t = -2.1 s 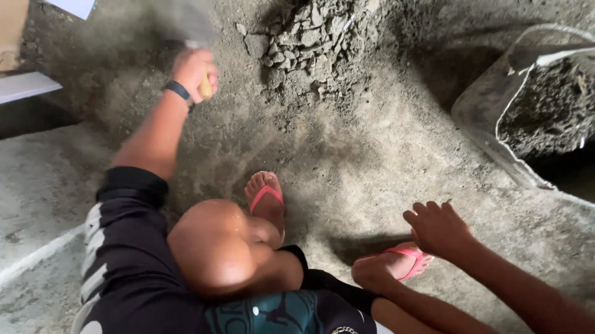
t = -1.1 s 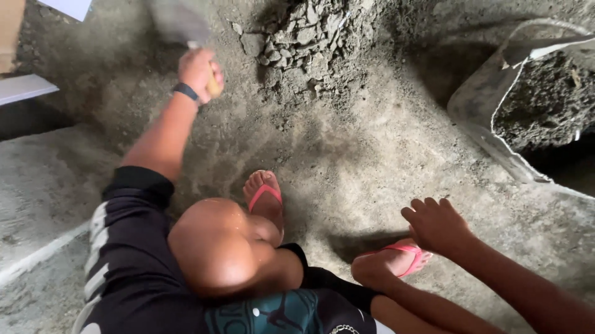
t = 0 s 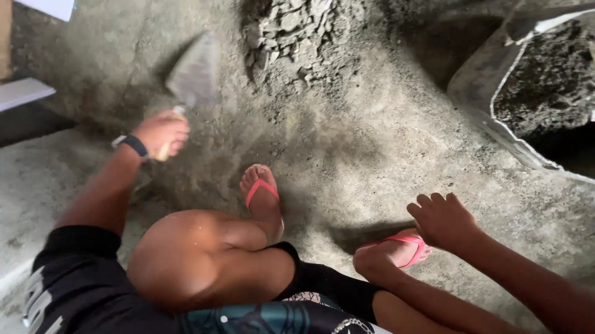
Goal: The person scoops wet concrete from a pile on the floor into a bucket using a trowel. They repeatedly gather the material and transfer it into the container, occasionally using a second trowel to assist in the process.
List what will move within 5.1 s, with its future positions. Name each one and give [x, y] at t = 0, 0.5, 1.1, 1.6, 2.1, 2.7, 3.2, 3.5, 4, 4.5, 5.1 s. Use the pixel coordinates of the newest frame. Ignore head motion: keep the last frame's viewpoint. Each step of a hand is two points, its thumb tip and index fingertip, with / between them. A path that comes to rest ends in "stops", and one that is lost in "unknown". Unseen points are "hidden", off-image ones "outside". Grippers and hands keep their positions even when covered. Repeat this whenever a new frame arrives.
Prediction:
metal trowel with wooden handle: [189, 89] [246, 40] [286, 68] outside [228, 116] [302, 85] [285, 107] [377, 114] outside [408, 23] [354, 56]
left hand: [184, 115]/[186, 128] [252, 72]/[247, 76] [255, 121]/[251, 116] [542, 147]/[540, 141] [237, 155]/[229, 155] [309, 102]/[299, 112] [282, 138]/[272, 142] [347, 165]/[338, 162] [520, 159]/[527, 145] [390, 67]/[378, 72] [330, 104]/[323, 96]
right hand: [420, 224]/[418, 214] [413, 232]/[414, 220] [411, 225]/[404, 213] [414, 232]/[410, 219] [427, 235]/[422, 220] [425, 239]/[422, 227] [419, 230]/[419, 221] [416, 229]/[412, 223] [419, 240]/[415, 226] [421, 234]/[419, 223] [417, 221]/[412, 211]

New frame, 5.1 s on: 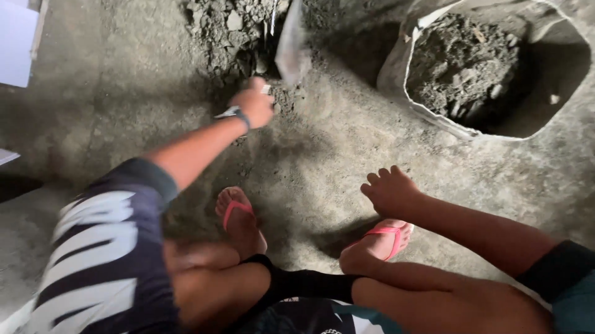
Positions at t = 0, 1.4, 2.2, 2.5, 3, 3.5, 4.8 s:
metal trowel with wooden handle: [286, 63] [234, 182] [244, 98] [249, 91] [487, 62] outside [242, 26]
left hand: [275, 108]/[268, 102] [223, 175]/[216, 171] [239, 122]/[229, 112] [236, 123]/[221, 101] [424, 99]/[451, 69] [181, 36]/[177, 31] [205, 60]/[191, 66]
right hand: [379, 201]/[373, 193] [386, 210]/[382, 201] [391, 205]/[387, 202] [383, 197]/[381, 193] [387, 206]/[384, 198] [385, 196]/[381, 191] [387, 199]/[381, 187]

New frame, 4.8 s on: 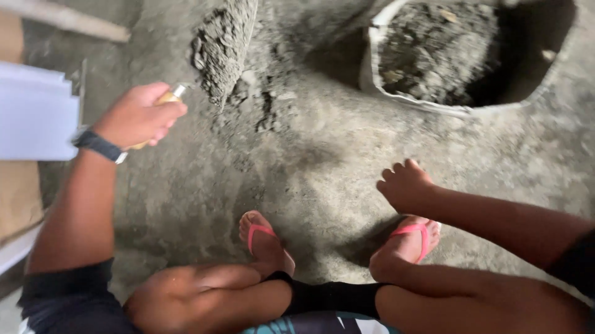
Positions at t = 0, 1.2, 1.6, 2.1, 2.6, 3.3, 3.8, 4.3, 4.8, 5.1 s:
metal trowel with wooden handle: [206, 72] [131, 45] [198, 87] [137, 62] [214, 55] [191, 73] [146, 136] [226, 116] [213, 89] [330, 40]
left hand: [183, 107]/[171, 115] [156, 72]/[144, 64] [210, 131]/[201, 123] [160, 89]/[152, 78] [184, 98]/[202, 75] [181, 124]/[187, 98] [146, 158]/[140, 158] [218, 140]/[209, 130] [204, 128]/[191, 128] [304, 89]/[284, 93]
right hand: [394, 197]/[386, 187] [398, 192]/[393, 185] [389, 185]/[384, 176] [391, 180]/[386, 174] [388, 179]/[384, 168] [389, 181]/[385, 172] [400, 182]/[395, 174] [399, 186]/[394, 178] [386, 187]/[382, 182] [389, 193]/[384, 181]

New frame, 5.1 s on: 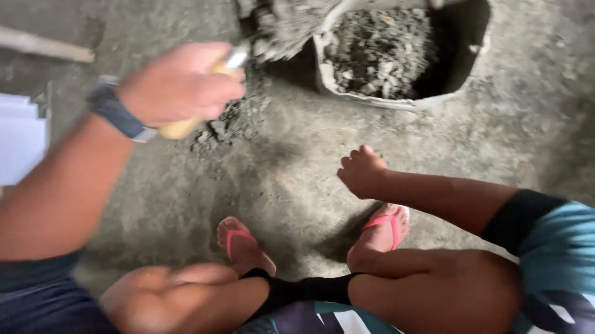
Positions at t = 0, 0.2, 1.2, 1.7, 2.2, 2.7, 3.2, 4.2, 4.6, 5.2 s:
metal trowel with wooden handle: [256, 42] [345, 45] [172, 123] [189, 98] [148, 162] [155, 145] [133, 165] [131, 166] [136, 160] [127, 166]
left hand: [239, 86]/[222, 91] [315, 88]/[317, 87] [178, 162]/[170, 156] [190, 134]/[186, 128] [150, 190]/[149, 192] [165, 174]/[162, 177] [155, 186]/[151, 193] [159, 182]/[156, 187] [162, 179]/[162, 185] [166, 181]/[166, 186]
right hand: [351, 184]/[347, 174] [356, 192]/[352, 181] [357, 193]/[353, 185] [359, 195]/[356, 183] [358, 190]/[355, 181] [358, 193]/[355, 184] [355, 191]/[352, 182] stops

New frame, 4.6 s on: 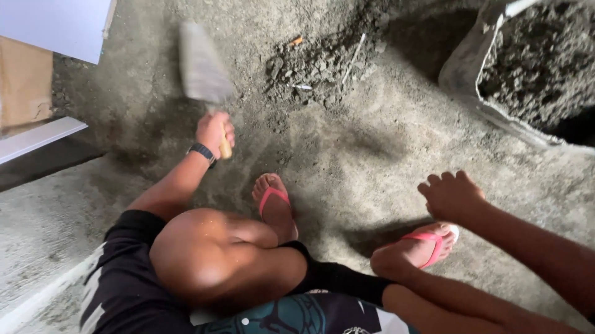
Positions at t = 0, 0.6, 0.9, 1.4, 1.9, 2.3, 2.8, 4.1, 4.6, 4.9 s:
metal trowel with wooden handle: [208, 85] [197, 89] [204, 84] [190, 89] [189, 85] [221, 93] [236, 89] [278, 91] [492, 61] [577, 42]
left hand: [229, 116]/[226, 122] [231, 119]/[229, 125] [235, 114]/[231, 121] [227, 118]/[226, 125] [228, 114]/[226, 126] [232, 120]/[228, 126] [238, 117]/[233, 125] [279, 125]/[271, 130] [438, 120]/[421, 122] [511, 115]/[502, 102]
right hand: [430, 206]/[430, 193] [430, 206]/[430, 192] [429, 205]/[428, 192] [430, 209]/[428, 195] [427, 207]/[426, 192] [428, 208]/[426, 194] [428, 208]/[427, 193] [432, 213]/[432, 200] [433, 209]/[429, 201] [439, 222]/[436, 209]

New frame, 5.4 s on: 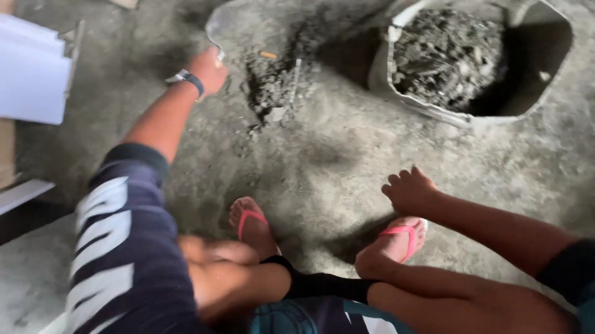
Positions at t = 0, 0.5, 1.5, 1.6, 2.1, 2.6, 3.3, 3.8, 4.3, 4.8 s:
metal trowel with wooden handle: [219, 30] [181, 81] [207, 119] [193, 124] [179, 98] [177, 80] [192, 86] [223, 86] [231, 99] [195, 146]
left hand: [224, 70]/[219, 63] [195, 124]/[186, 120] [210, 149]/[206, 154] [203, 152]/[199, 158] [201, 131]/[200, 140] [207, 110]/[206, 115] [215, 116]/[213, 122] [225, 111]/[220, 116] [226, 130]/[222, 122] [226, 160]/[221, 159]
right hand: [396, 202]/[390, 193] [386, 197]/[383, 185] [389, 196]/[389, 189] [390, 196]/[388, 189] [386, 199]/[387, 189] [389, 202]/[389, 190] [387, 201]/[388, 190] [389, 204]/[389, 192] [389, 206]/[387, 193] [384, 238]/[370, 218]

